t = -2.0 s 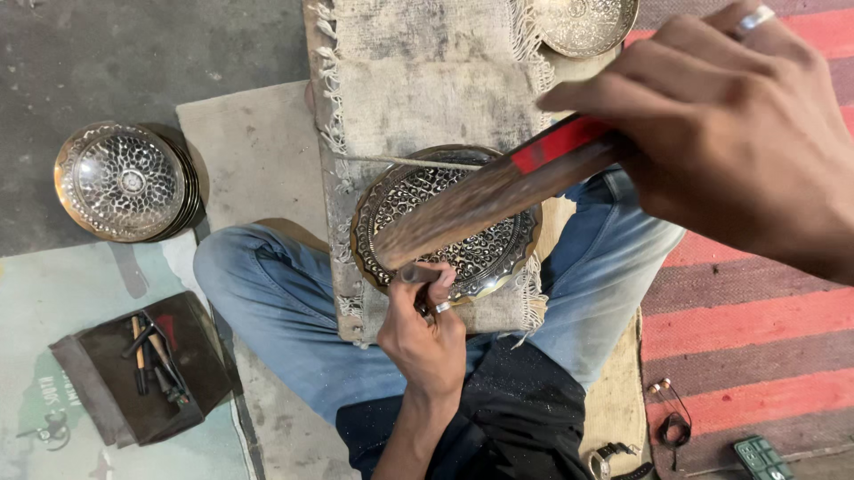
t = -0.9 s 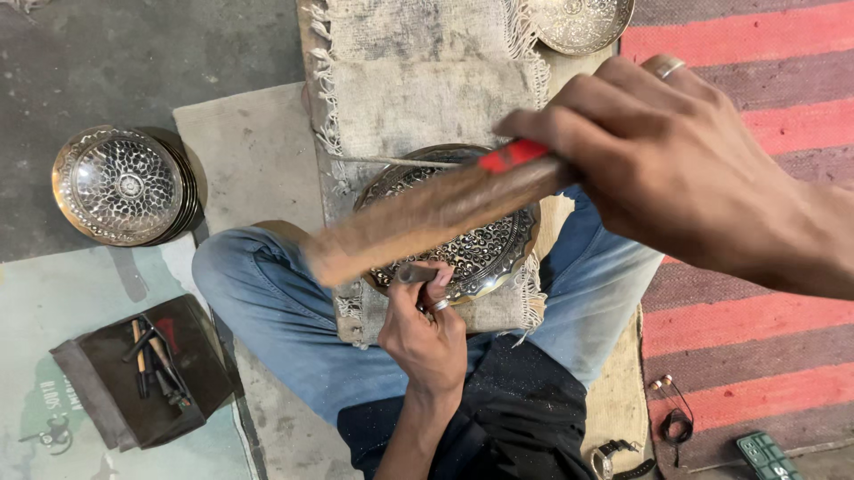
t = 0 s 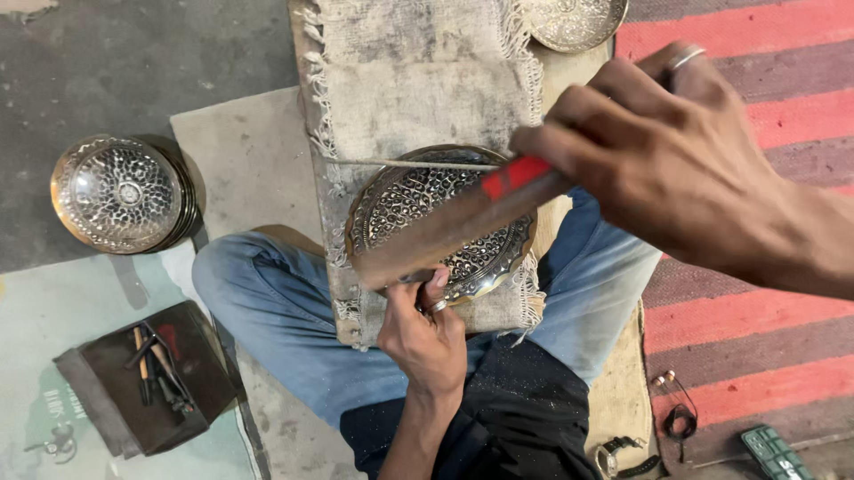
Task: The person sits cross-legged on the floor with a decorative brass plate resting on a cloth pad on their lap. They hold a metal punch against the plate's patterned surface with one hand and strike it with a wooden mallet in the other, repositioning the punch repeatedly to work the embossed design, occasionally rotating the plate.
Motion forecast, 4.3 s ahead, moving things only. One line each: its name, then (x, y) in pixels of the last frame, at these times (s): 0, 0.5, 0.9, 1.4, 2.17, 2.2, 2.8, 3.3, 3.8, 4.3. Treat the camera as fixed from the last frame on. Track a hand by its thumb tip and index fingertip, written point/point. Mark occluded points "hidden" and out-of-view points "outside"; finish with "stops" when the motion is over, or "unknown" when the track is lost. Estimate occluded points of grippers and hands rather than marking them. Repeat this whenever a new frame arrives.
wooden mallet with red tape: (467, 217) (480, 214) (565, 76) (709, 130) (642, 215) (654, 210) (711, 173) (658, 201) (606, 218) (590, 225)
metal punch: (419, 280) (425, 278) (406, 274) (484, 245) (506, 245) stops
left hand: (430, 277)/(423, 268) (435, 281)/(423, 261) (434, 271)/(416, 253) (472, 259)/(494, 234) (482, 257)/(504, 231) (483, 256)/(504, 231) (483, 251)/(506, 225) (469, 251)/(502, 225) stops
right hand: (572, 154)/(530, 134) (585, 155)/(550, 135) (617, 167)/(646, 104) (680, 215)/(713, 167) (669, 230)/(689, 176) (664, 229)/(690, 174) (662, 227)/(704, 211) (658, 210)/(681, 171) (666, 232)/(658, 204) (651, 236)/(644, 210)

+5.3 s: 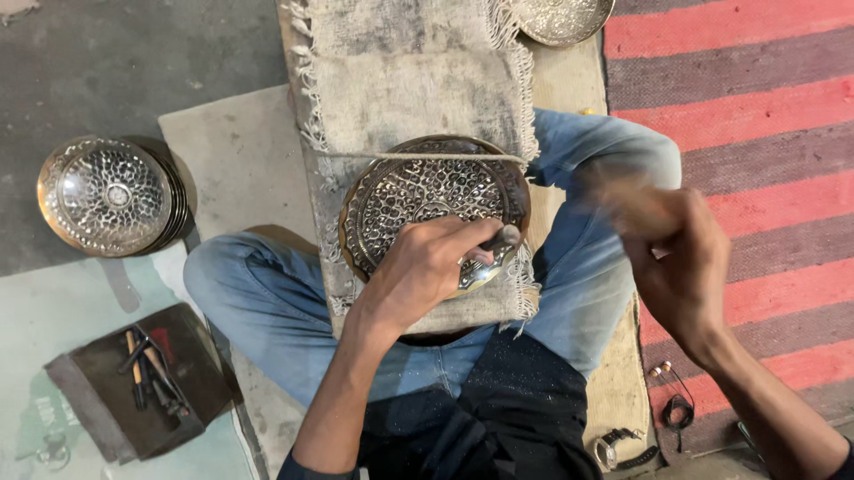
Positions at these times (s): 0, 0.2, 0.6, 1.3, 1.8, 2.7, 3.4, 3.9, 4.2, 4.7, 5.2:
wooden mallet with red tape: (640, 209) (650, 211) (782, 166) hidden hidden hidden hidden hidden hidden hidden hidden
metal punch: (502, 240) (502, 240) (178, 199) (290, 129) (294, 104) (302, 160) (330, 214) (289, 236) (139, 179) (77, 237) (18, 234)
engraved brass plate: (434, 216) (434, 216) (434, 216) (434, 216) (434, 216) (434, 216) (428, 219) (577, 251) (615, 2) outside outside
thin beige cord: (422, 156) (422, 156) (422, 156) (423, 135) (415, 118) (418, 144) (412, 164) stops
left hand: (465, 246)/(494, 226) (463, 245)/(496, 224) (221, 191)/(197, 184) (313, 91)/(321, 80) (318, 77)/(325, 61) (303, 176)/(321, 142) (357, 187)/(350, 178) (317, 211)/(323, 196) (145, 132)/(136, 137) (105, 197)/(85, 228) (39, 202)/(24, 210)
right hand: (622, 224)/(647, 201) (614, 224)/(642, 210) (681, 217)/(710, 192) (622, 255)/(644, 236) (730, 212)/(724, 204) (731, 208)/(727, 204) (513, 216)/(511, 201) (671, 198)/(652, 185) (651, 39)/(637, 31) (552, 12)/outside (602, 94)/(613, 65)

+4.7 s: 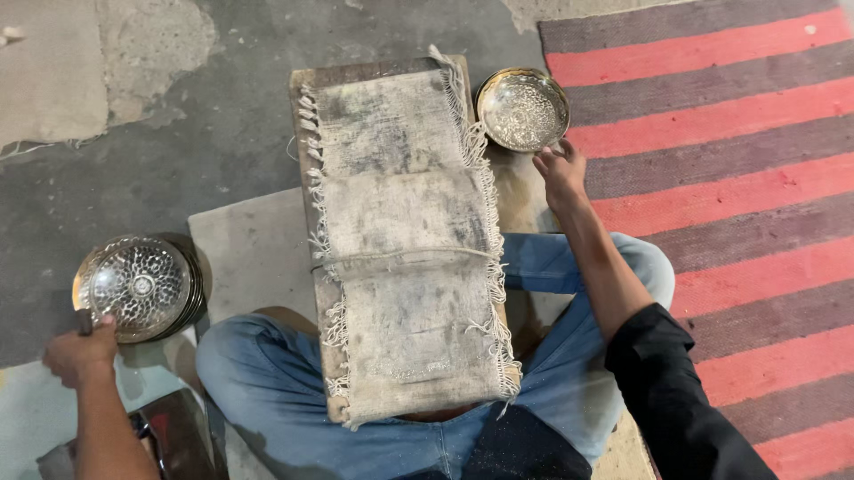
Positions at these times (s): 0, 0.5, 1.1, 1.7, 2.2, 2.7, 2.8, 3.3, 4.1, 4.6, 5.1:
metal punch: (85, 323) (30, 320) (146, 315) (349, 307) (332, 298) (407, 153) (402, 162) (401, 182) (336, 306) (295, 307) hidden
brass plate with petal pattern: (132, 287) (116, 291) (312, 240) (437, 299) (440, 289) (443, 287) (440, 289) stops
thin beige cord: (410, 251) (410, 251) (410, 251) hidden hidden hidden hidden hidden (432, 243) (429, 263) (436, 273)
left hand: (120, 283)/(95, 314) (57, 289)/(41, 297) (186, 249)/(187, 256) (369, 265)/(363, 258) (361, 261)/(353, 234) (458, 133)/(455, 150) (464, 149)/(458, 152) (449, 162)/(447, 162) (359, 257)/(360, 246) (326, 285)/(326, 261) (330, 206)/(338, 198)
right hand: (531, 117)/(546, 99) (583, 181)/(589, 157) (590, 230)/(594, 212) (519, 289)/(515, 258) (520, 272)/(519, 241) (517, 284)/(512, 246) (513, 283)/(509, 247) (513, 287)/(510, 254) (514, 234)/(516, 222) (534, 251)/(536, 240) (518, 244)/(514, 229)

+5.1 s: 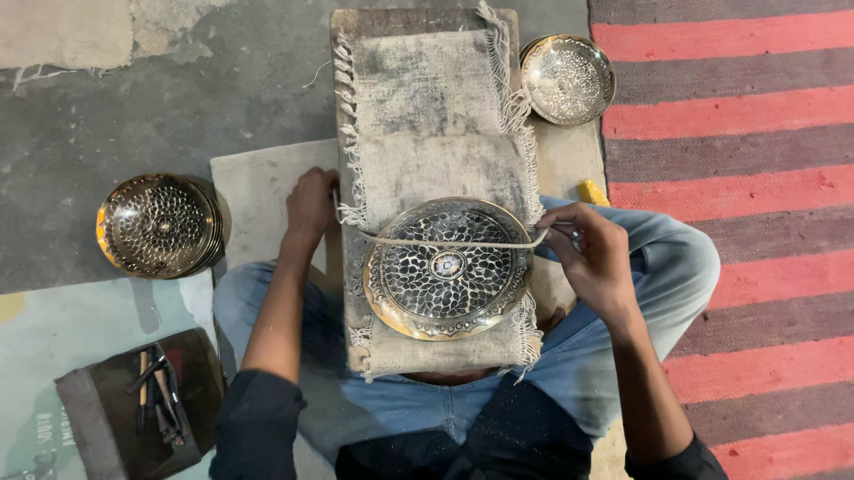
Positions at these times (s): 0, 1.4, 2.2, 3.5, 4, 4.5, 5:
metal punch: hidden (324, 287) (318, 301) (372, 208) (374, 209) (375, 207) (356, 229)
thin beige cord: (447, 244) (448, 231) (446, 233) (454, 229) (458, 222) (460, 221) (453, 217)
left hand: (346, 165)/(355, 158) (370, 240)/(370, 213) (341, 247)/(336, 219) (373, 228)/(365, 198) (375, 227)/(362, 197) (377, 226)/(365, 199) (364, 238)/(343, 216)
right hand: (533, 223)/(531, 207) (527, 237)/(538, 211) (560, 237)/(568, 223) (529, 292)/(548, 271) (550, 252)/(561, 235) (550, 253)/(566, 212) (643, 256)/(671, 226)

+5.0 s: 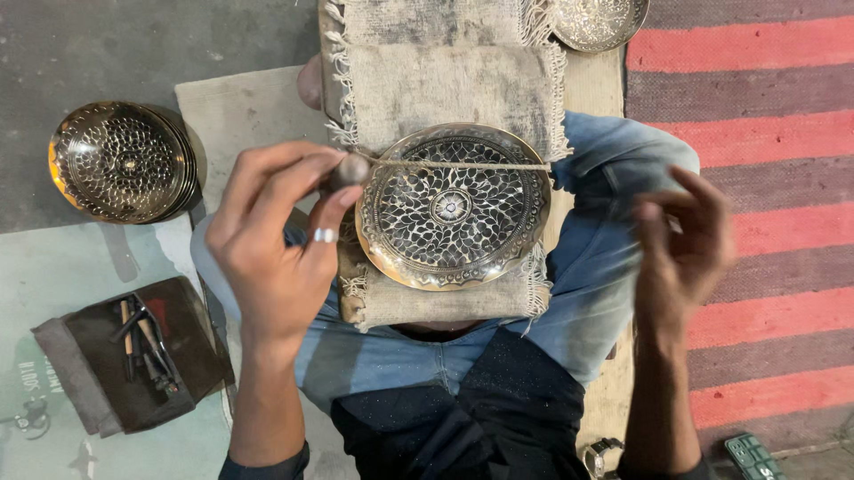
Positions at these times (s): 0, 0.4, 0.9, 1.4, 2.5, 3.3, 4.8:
wooden mallet with red tape: hidden hidden (775, 238) (636, 199) (635, 133) (600, 148) (545, 166)
metal punch: (347, 172) (463, 209) (474, 210) (494, 209) (434, 213) (442, 217) (433, 222)
left hand: (356, 183)/(332, 157) (464, 235)/(468, 203) (469, 211)/(488, 204) (453, 209)/(490, 191) (428, 228)/(435, 197) (439, 223)/(441, 191) (429, 225)/(431, 205)
right hand: (643, 204)/(675, 172) (592, 312)/(620, 283) (700, 277)/(736, 249) (667, 211)/(693, 159) (701, 157)/(729, 103) (685, 128)/(691, 81) (658, 121)/(623, 119)

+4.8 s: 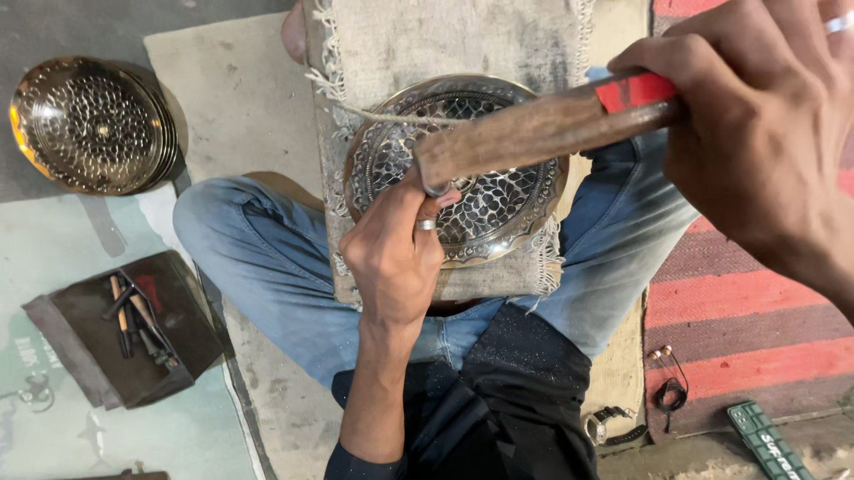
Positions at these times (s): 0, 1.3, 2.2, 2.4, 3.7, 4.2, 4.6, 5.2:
wooden mallet with red tape: (554, 127) (658, 85) (639, 116) (616, 128) (705, 68) (656, 112) (733, 70) (783, 231)
metal punch: (435, 188) (460, 181) (470, 182) (472, 183) (471, 188) (472, 186) (473, 185) (461, 176)
left hand: (430, 192)/(432, 170) (449, 188)/(462, 160) (445, 185)/(465, 159) (439, 192)/(461, 161) (434, 193)/(463, 163) (440, 188)/(465, 164) (444, 189)/(464, 166) (468, 197)/(484, 153)
right hand: (680, 75)/(642, 74) (678, 154)/(719, 79) (703, 139)/(700, 96) (727, 133)/(706, 84) (660, 128)/(660, 106) (682, 131)/(659, 108) (662, 140)/(660, 113) (673, 216)/(715, 196)

